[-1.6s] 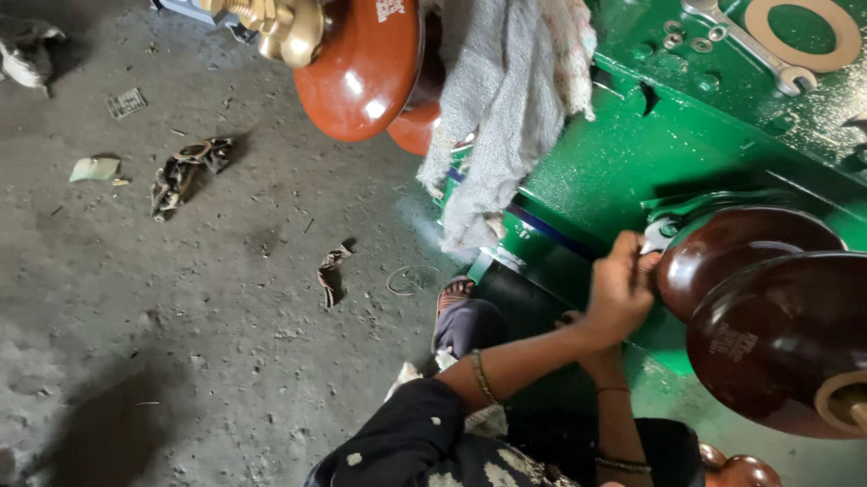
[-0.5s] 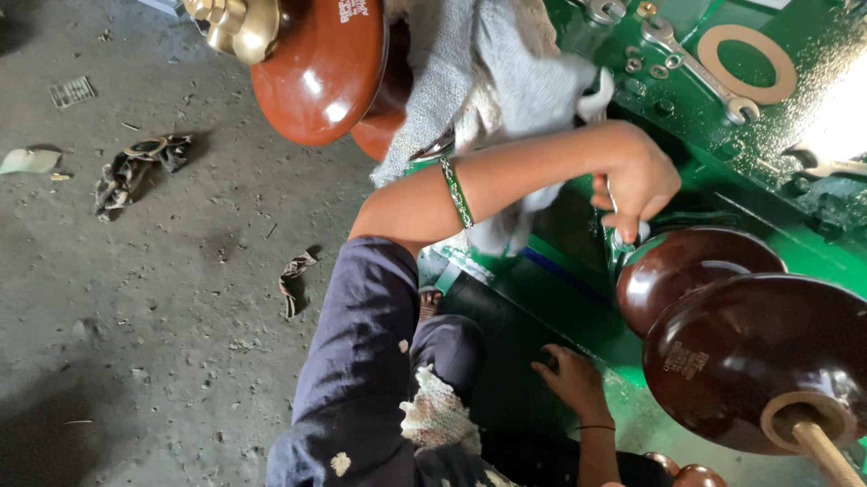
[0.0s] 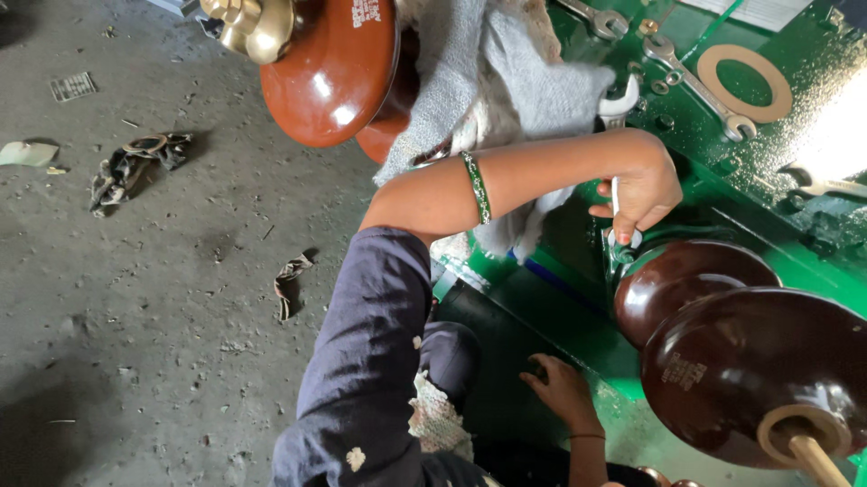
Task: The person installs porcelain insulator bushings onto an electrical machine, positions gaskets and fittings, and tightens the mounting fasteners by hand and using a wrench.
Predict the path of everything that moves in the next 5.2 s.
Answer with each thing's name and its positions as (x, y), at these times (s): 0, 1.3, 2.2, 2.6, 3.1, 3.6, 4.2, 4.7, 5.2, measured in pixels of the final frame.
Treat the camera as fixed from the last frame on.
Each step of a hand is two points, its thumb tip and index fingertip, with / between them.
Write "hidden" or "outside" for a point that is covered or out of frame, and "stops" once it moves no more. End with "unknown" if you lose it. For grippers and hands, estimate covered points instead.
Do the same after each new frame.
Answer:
large silver open-ended wrench: (619, 176) (561, 287) (571, 254) (551, 288) (615, 202) (635, 206) (596, 292) (554, 207) (584, 204)
left hand: (616, 243)/(604, 220) (601, 281)/(600, 267) (632, 269)/(618, 258) (599, 281)/(577, 293) (645, 267)/(623, 253) (624, 262)/(622, 237) (623, 284)/(620, 278) (620, 238)/(593, 239) (623, 253)/(599, 239)
right hand: (523, 377)/(533, 359) (508, 379)/(515, 363) (508, 384)/(517, 362) (509, 381)/(520, 360) (503, 383)/(513, 355) (502, 387)/(511, 358) (499, 383)/(505, 357) (503, 389)/(512, 361) (505, 395)/(509, 364)

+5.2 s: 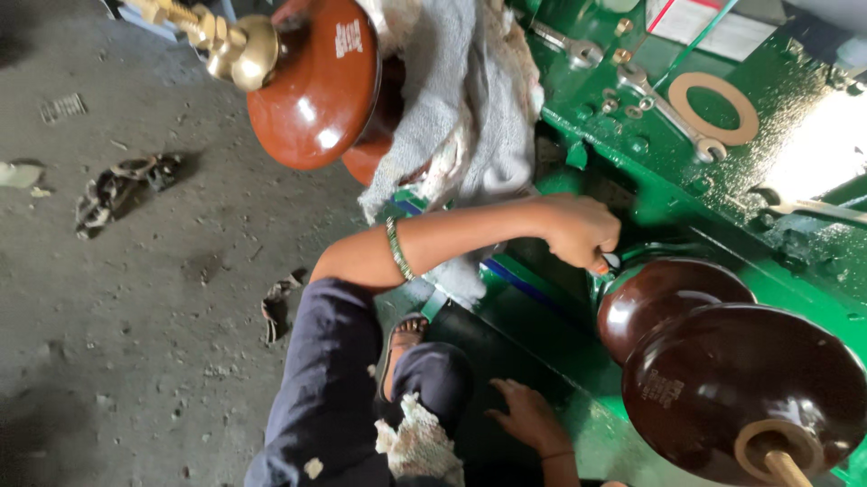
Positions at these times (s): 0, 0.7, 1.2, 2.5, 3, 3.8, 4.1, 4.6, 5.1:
large silver open-ended wrench: (558, 227) (583, 195) (597, 201) (581, 207) (543, 273) (581, 222) (590, 211) (555, 266) (566, 265)
left hand: (595, 273)/(573, 260) (599, 275)/(577, 254) (597, 260)/(601, 251) (618, 268)/(599, 255) (600, 278)/(598, 275) (618, 273)/(598, 264) (612, 274)/(609, 257) (601, 288)/(617, 264) (608, 286)/(625, 273)

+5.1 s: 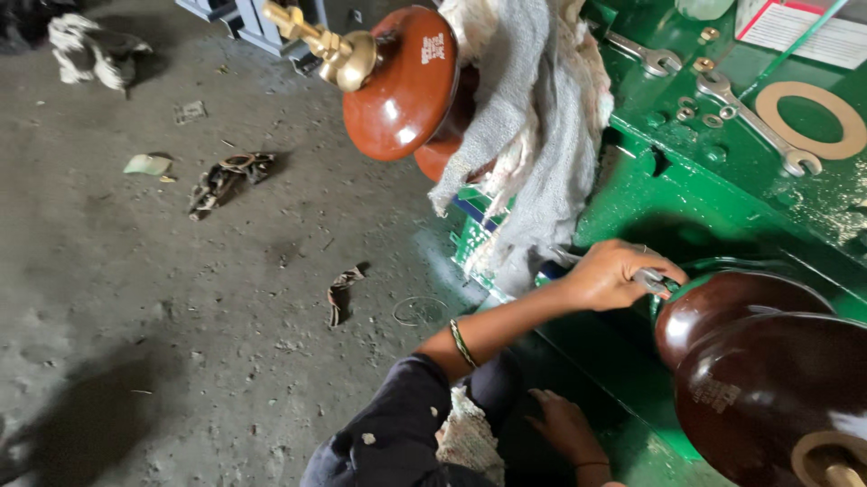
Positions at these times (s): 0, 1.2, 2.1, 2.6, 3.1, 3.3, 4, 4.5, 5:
large silver open-ended wrench: (616, 271) (622, 288) (618, 293) (638, 286) (628, 286) (625, 279) hidden hidden hidden
left hand: (661, 293)/(680, 280) (669, 298)/(691, 281) (669, 291)/(651, 278) (677, 299)/(676, 276) (669, 304)/(676, 279) (667, 292)/(668, 278) (588, 259)/(595, 252) (566, 253)/(571, 246) (576, 251)/(579, 245)
right hand: (532, 419)/(532, 389) (530, 409)/(533, 382) (532, 405)/(532, 388) (529, 409)/(527, 394) (527, 413)/(528, 398) (517, 407)/(516, 385) (546, 407)/(562, 381) (568, 419)/(585, 394) (549, 408)/(564, 383)

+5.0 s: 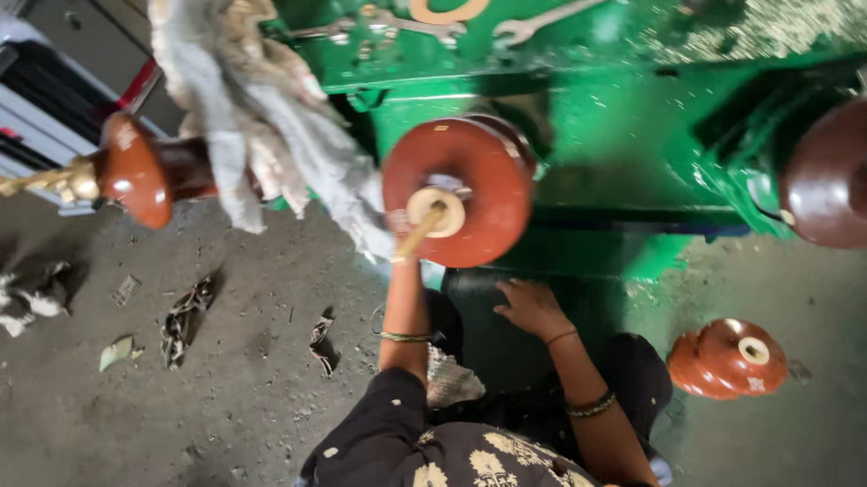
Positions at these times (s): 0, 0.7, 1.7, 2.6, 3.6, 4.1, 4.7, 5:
large silver open-ended wrench: hidden (443, 251) (538, 269) hidden (453, 67) (418, 70) (482, 80) (492, 96)
left hand: (418, 181)/(418, 175) (450, 225)/(460, 234) (461, 165)/(458, 140) (454, 164)/(444, 148) (466, 151)/(457, 139) (472, 158)/(461, 140) (472, 160)/(463, 138) (461, 148)/(460, 138)
right hand: (498, 309)/(501, 283) (465, 296)/(464, 288) (545, 256)/(523, 290) unknown

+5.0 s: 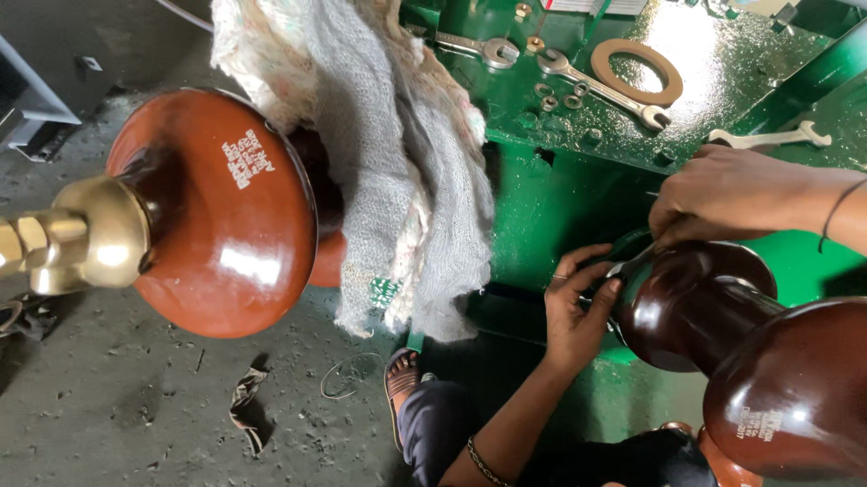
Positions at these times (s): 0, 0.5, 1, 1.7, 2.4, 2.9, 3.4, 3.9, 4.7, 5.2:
large silver open-ended wrench: (664, 233) (630, 190) (663, 191) (503, 279) (546, 332) (574, 368) (536, 289) (544, 237) (549, 242) (577, 337)
left hand: (619, 282)/(616, 267) (624, 283)/(619, 263) (628, 289)/(619, 265) (595, 284)/(580, 253) (608, 300)/(634, 279) (593, 306)/(593, 286) (612, 267)/(613, 259) (606, 253)/(614, 242) (612, 262)/(625, 250) (623, 284)/(627, 270)
right hand: (657, 248)/(663, 241) (632, 244)/(640, 225) (649, 240)/(651, 227) (576, 282)/(593, 283) (778, 386)/(775, 394) (587, 358)/(571, 354) (566, 288)/(561, 246) (584, 253)/(572, 222) (583, 250)/(572, 236) (602, 317)/(592, 312)

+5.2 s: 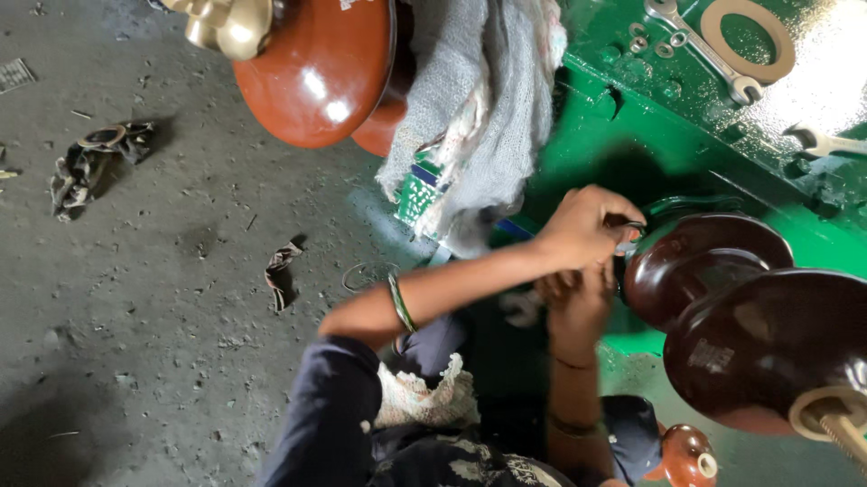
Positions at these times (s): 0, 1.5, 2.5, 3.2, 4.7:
large silver open-ended wrench: (576, 271) (556, 203) (556, 231) (583, 279) (550, 241)
left hand: (633, 233)/(641, 223) (624, 222)/(633, 216) (623, 229)/(629, 214) (626, 234)/(634, 217) (612, 231)/(623, 226)
right hand: (603, 256)/(595, 250) (566, 205)/(570, 173) (576, 224)/(572, 205) (600, 268)/(578, 270) (558, 236)/(565, 220)

